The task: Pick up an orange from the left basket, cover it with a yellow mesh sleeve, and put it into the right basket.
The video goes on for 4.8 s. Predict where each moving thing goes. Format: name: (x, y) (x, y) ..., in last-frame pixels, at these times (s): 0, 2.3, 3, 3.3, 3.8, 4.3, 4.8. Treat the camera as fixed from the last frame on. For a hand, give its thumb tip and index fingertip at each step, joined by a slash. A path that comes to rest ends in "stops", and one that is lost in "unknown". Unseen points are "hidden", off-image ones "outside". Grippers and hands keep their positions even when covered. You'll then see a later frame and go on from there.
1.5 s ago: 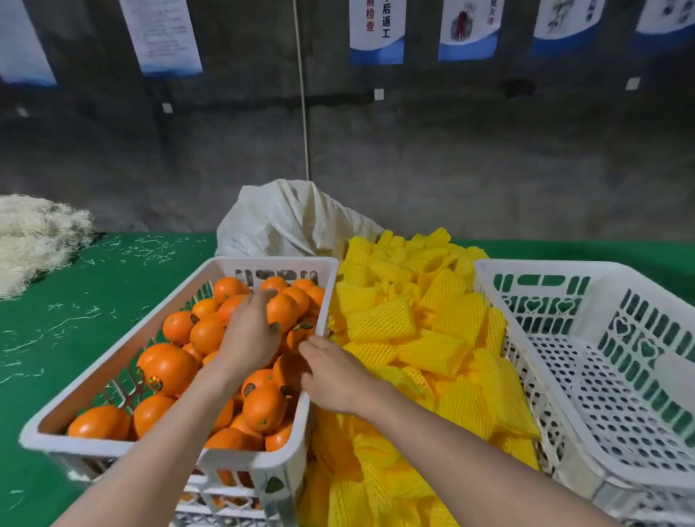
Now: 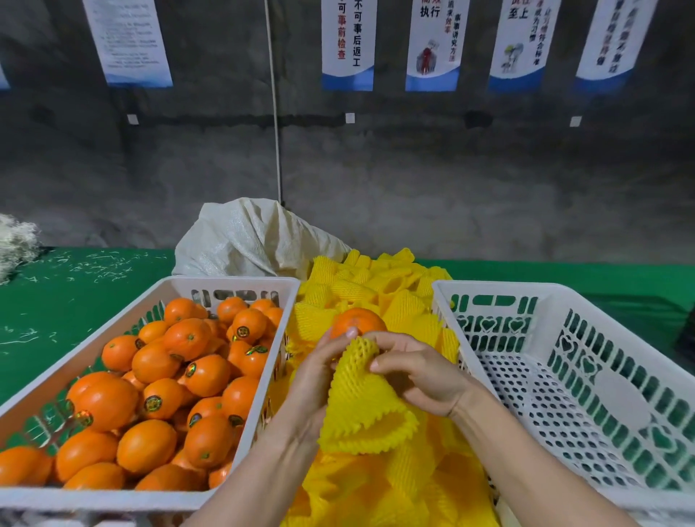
orange: (357, 327) (367, 371) (373, 394) (382, 392) (379, 391) (549, 345) hidden
yellow mesh sleeve: (363, 402) (374, 387) (381, 404) (386, 395) (373, 407) (547, 350) (512, 468)
left hand: (360, 334)/(365, 325) (339, 327)/(355, 359) (359, 353)/(360, 373) (363, 340)/(370, 363) (360, 351)/(377, 359) (490, 379)/(493, 372) (505, 399)/(499, 402)
right hand: (358, 371)/(342, 355) (391, 332)/(363, 334) (385, 356)/(372, 376) (390, 353)/(374, 367) (367, 393)/(372, 339) (540, 314)/(535, 321) (514, 459)/(491, 452)

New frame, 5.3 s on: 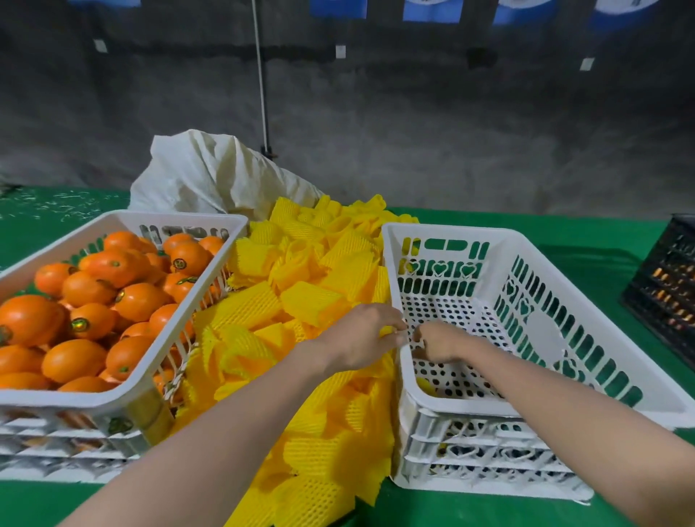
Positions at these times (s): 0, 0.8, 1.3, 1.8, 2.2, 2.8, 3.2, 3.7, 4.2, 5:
orange: (114, 267) (114, 267) (114, 267) (119, 264) (136, 241) (229, 269) (242, 279) (249, 308) (258, 312) (266, 341)
yellow mesh sleeve: hidden (298, 281) (225, 323) (174, 308) (190, 277) (271, 306) (259, 308) (256, 313) (261, 313) (267, 346)
left hand: (402, 331)/(405, 320) (220, 294)/(227, 284) (223, 302)/(225, 277) (135, 280)/(104, 243) (170, 257)/(147, 219) (240, 259)/(242, 247) (246, 284)/(253, 256) (221, 270)/(271, 278) (238, 269)/(258, 291) (238, 301)/(259, 332)
right hand: (407, 353)/(416, 346) (306, 279)/(313, 258) (222, 305)/(225, 267) (194, 286)/(193, 274) (227, 259)/(214, 251) (271, 284)/(243, 294) (270, 278)/(268, 276) (271, 262)/(271, 288) (281, 281)/(272, 283) (287, 312)/(260, 314)

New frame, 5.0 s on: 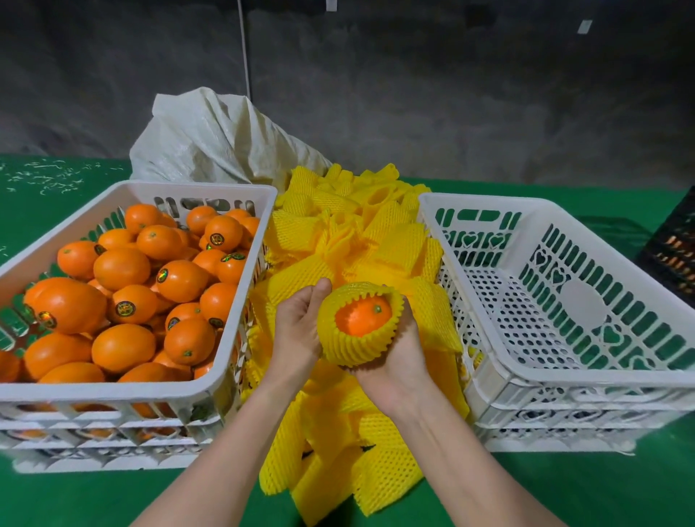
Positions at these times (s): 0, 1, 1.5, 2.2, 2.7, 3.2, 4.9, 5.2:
orange: (362, 319) (522, 318) hidden hidden hidden hidden hidden hidden
yellow mesh sleeve: (359, 325) (518, 325) hidden hidden hidden hidden hidden hidden
orange: (219, 304) (219, 304) (219, 304) (219, 304) (216, 303) (214, 302) (335, 275) (330, 298)
yellow mesh sleeve: hidden hidden outside outside (303, 351) (311, 291) (326, 308) (330, 316)
left hand: (328, 278)/(339, 310) (357, 335)/(365, 337) (328, 329)/(336, 324) (268, 315)/(282, 312) (250, 279)/(262, 277) (225, 305)/(218, 274) (313, 277)/(344, 267) unknown
right hand: (379, 288)/(351, 291) (487, 307)/(489, 284) (484, 310)/(471, 290) outside/(202, 519) (283, 325)/(304, 321) (319, 265)/(327, 263) (358, 286)/(352, 283) (355, 263)/(352, 290)

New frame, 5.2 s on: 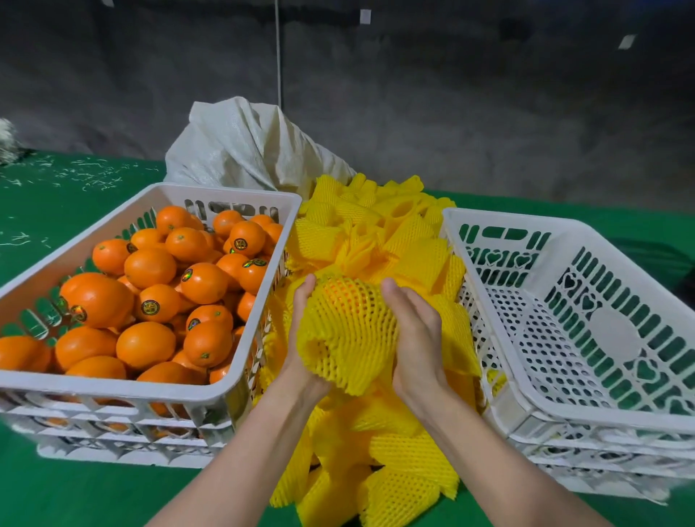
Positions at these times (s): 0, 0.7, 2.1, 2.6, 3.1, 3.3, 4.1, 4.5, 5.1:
orange: (347, 312) (362, 325) (375, 358) (360, 341) (514, 248) (547, 268) hidden hidden (514, 332)
yellow mesh sleeve: (346, 331) (361, 331) (373, 366) (357, 343) (494, 248) (535, 270) (522, 309) (513, 332) (513, 332)
orange with sticker: (207, 343) (207, 343) (207, 343) (207, 343) (207, 343) (207, 343) (207, 343) (207, 343) (223, 317)
yellow mesh sleeve: hidden hidden hidden hidden hidden hidden (403, 289) (353, 290) (290, 321)
right hand: (375, 278)/(370, 304) (400, 286)/(378, 280) (402, 297)/(393, 331) (389, 298)/(378, 297) (475, 240)/(505, 214) (511, 269)/(540, 235) (498, 299)/(499, 277) (368, 305)/(365, 286) (303, 286)/(309, 284)

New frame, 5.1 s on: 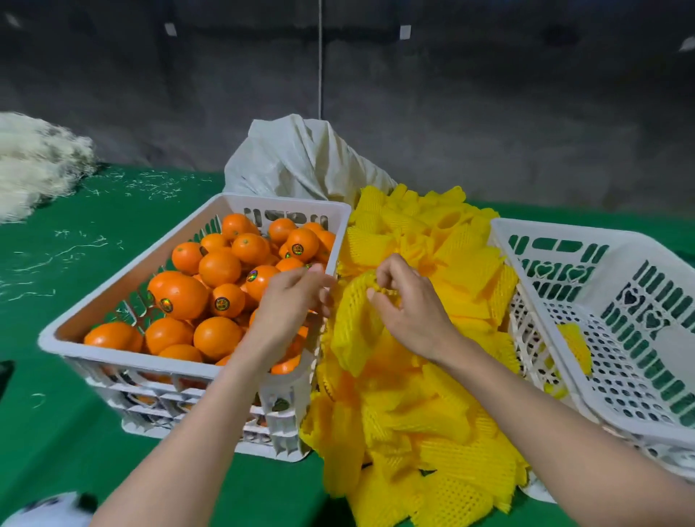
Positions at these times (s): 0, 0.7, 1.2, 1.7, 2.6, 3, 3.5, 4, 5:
orange with sticker: (297, 313) (331, 272) (419, 304) (453, 322) (443, 344) (445, 346) (464, 343) (462, 326) (471, 326)
yellow mesh sleeve: (356, 321) (399, 339) (469, 362) (481, 365) (446, 357) (442, 354) (463, 339) (458, 327) (464, 331)
left hand: (330, 269)/(337, 280) (324, 291)/(343, 239) (420, 298)/(430, 278) (448, 310)/(457, 296) (418, 296)/(469, 322) (403, 288)/(402, 326) (434, 279)/(424, 311) (449, 284)/(478, 321) (455, 280)/(441, 280)
right hand: (368, 289)/(376, 287) (398, 307)/(403, 291) (465, 323)/(470, 312) (479, 313)/(488, 325) (472, 302)/(447, 322) (466, 311)/(440, 318) (472, 311)/(451, 320) (484, 289)/(462, 287) (450, 317)/(467, 283)

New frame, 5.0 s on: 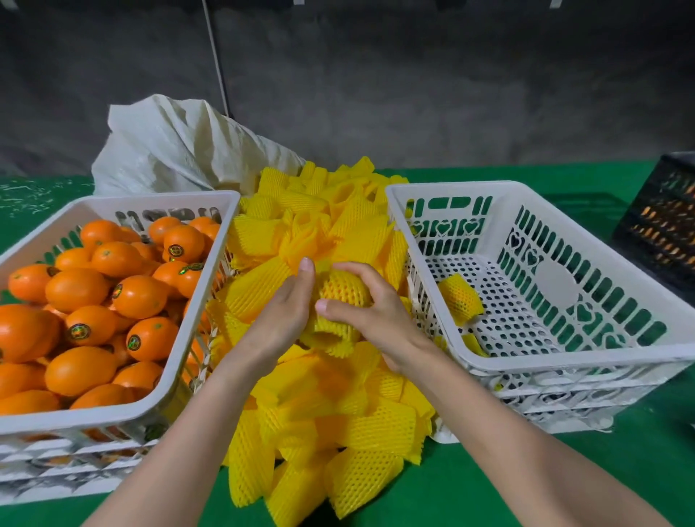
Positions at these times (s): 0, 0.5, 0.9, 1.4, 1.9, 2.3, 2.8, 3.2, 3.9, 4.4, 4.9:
orange with sticker: (338, 303) (347, 304) (343, 307) (345, 314) (345, 312) (346, 308) (349, 308) (346, 314) (352, 314) (362, 306) (369, 302)
yellow mesh sleeve: (336, 310) (348, 307) (343, 311) (345, 318) (346, 316) (345, 311) (347, 313) (346, 317) (353, 321) (363, 317) (369, 317)
left hand: (310, 260)/(317, 260) (295, 299)/(323, 295) (315, 292)/(326, 276) (310, 303)/(323, 289) (316, 303)/(322, 298) (315, 289)/(320, 289) (320, 290)/(324, 291) (318, 291)/(327, 282) (319, 295)/(340, 293) (324, 302)/(344, 287) (324, 300)/(337, 305)
right hand: (315, 299)/(332, 260) (339, 270)/(335, 289) (337, 277)/(331, 303) (334, 284)/(328, 313) (334, 283)/(331, 309) (335, 278)/(330, 309) (340, 276)/(332, 306) (338, 282)/(334, 289) (342, 285)/(338, 310) (343, 281)/(335, 317) (346, 279)/(339, 315)

